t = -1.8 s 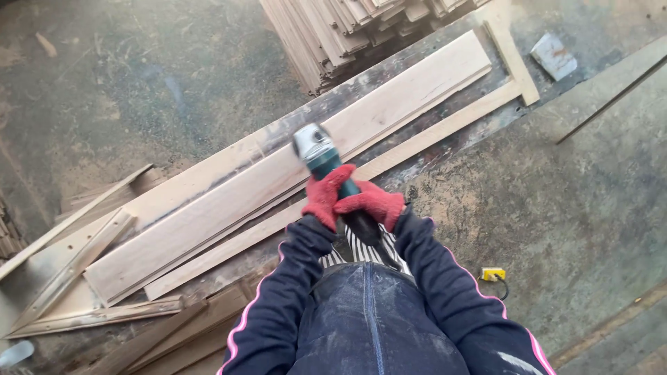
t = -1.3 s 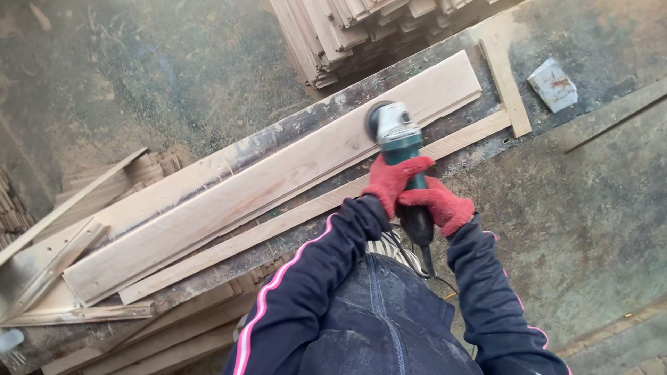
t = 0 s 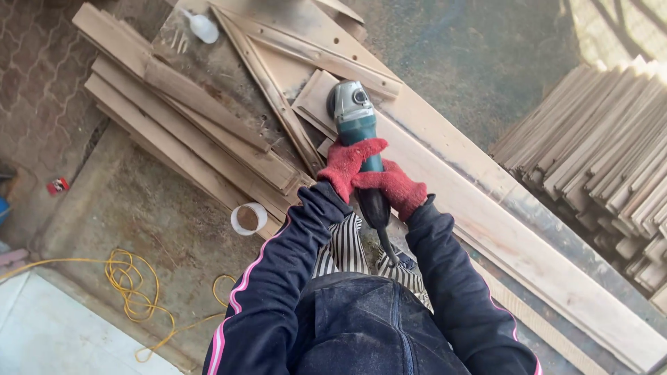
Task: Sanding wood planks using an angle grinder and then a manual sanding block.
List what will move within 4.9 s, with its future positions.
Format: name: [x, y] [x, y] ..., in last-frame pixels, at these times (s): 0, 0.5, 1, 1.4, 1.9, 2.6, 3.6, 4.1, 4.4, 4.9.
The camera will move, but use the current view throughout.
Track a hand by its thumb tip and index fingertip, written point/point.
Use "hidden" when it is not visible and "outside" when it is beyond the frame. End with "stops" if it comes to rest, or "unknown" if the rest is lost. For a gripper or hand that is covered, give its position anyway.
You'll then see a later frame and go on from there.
teal angle grinder: [362, 146] [399, 167] [550, 315] [493, 272] [374, 163] [512, 263] [498, 281] [469, 255] [526, 305] [519, 289]
left hand: [379, 143]/[364, 138] [423, 169]/[404, 159] [579, 343]/[554, 308] [514, 280]/[498, 259] [391, 157]/[384, 159] [525, 281]/[513, 261] [498, 264]/[493, 269] [484, 256]/[469, 244] [535, 298]/[525, 295] [537, 311]/[523, 291]
right hand: [347, 181]/[354, 174] [380, 208]/[385, 200] [520, 337]/[522, 332] [473, 301]/[477, 290] [357, 194]/[363, 188] [480, 288]/[483, 279] [485, 308]/[486, 299] [455, 287]/[459, 273] [507, 325]/[508, 317] [489, 308]/[493, 297]

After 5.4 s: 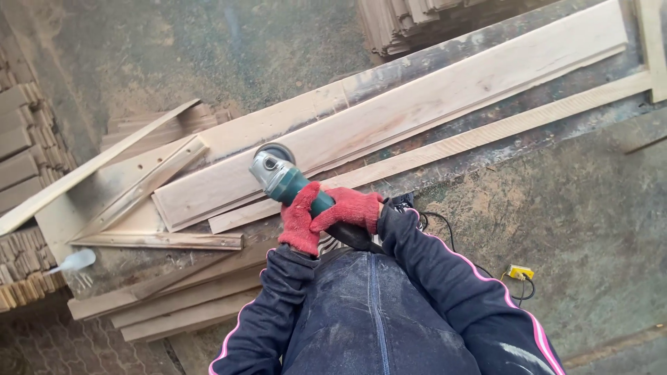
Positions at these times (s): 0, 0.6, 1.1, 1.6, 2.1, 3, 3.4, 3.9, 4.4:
teal angle grinder: [302, 195] [448, 157] [349, 176] [482, 137] [657, 172] outside outside outside outside
left hand: [316, 177]/[298, 184] [481, 159]/[458, 146] [382, 160]/[351, 167] [539, 123]/[528, 125] outside outside outside [631, 75]/[608, 70] [477, 154]/[461, 148]
right hand: [312, 233]/[315, 214] [443, 185]/[445, 177] [370, 210]/[365, 193] [515, 161]/[510, 151] outside outside outside outside outside

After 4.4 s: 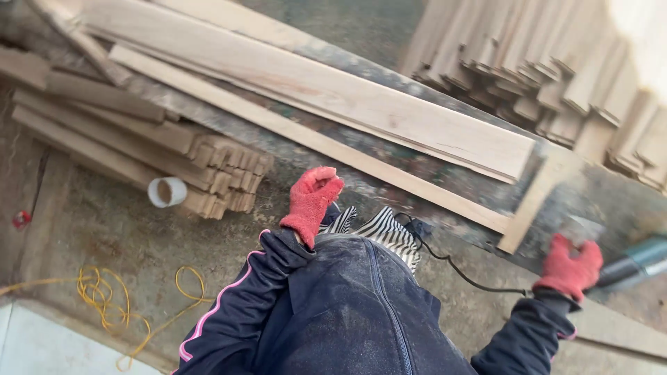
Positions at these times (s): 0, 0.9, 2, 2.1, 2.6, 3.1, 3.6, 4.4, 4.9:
folded sandpaper pad: [579, 231] [271, 119] [240, 114] [218, 106] [84, 59] [87, 82] [104, 83] [97, 83] [101, 68]
left hand: [334, 184]/[328, 172] [173, 159]/[168, 155] [119, 95]/[103, 82] [112, 87]/[102, 77] [136, 88]/[95, 85] [129, 87]/[91, 87] [133, 87]/[95, 87] stops
right hand: [551, 232]/[563, 240] [281, 122]/[288, 111] [254, 117]/[255, 107] [232, 114]/[236, 103] [93, 50]/[93, 58] [100, 68]/[94, 80] [116, 63]/[109, 76] [109, 70]/[107, 84] [115, 61]/[112, 69]

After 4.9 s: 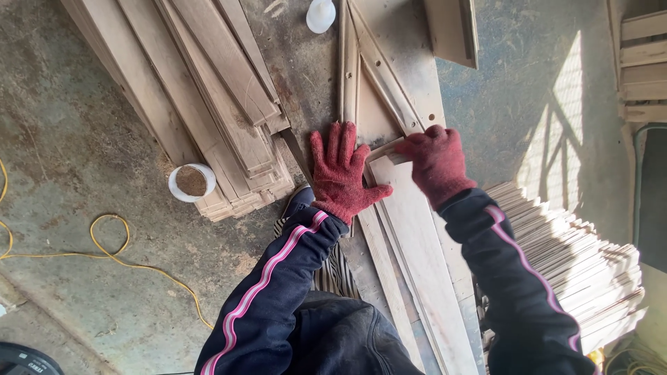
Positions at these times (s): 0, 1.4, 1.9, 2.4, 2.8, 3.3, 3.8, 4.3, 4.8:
folded sandpaper pad: [398, 154] [428, 191] [389, 176] [431, 152] [455, 197] [420, 199] [422, 163] [395, 153] [383, 173]
long pale grooved wood plank: [439, 318] [439, 318] [439, 318] [439, 318] [447, 330] [442, 320] [451, 350] stops
left hand: [389, 188]/[368, 147] [399, 202]/[369, 148] [396, 206]/[370, 159] [395, 206]/[379, 166] [403, 190]/[403, 166] [402, 232]/[399, 213] [401, 235]/[408, 201] stops
right hand: [408, 155]/[395, 150] [439, 188]/[437, 183] [401, 178]/[390, 170] [448, 165]/[440, 157] [458, 207]/[461, 195] [409, 216]/[430, 190] [414, 165]/[414, 158] [401, 158]/[396, 158] [400, 172]/[389, 170]

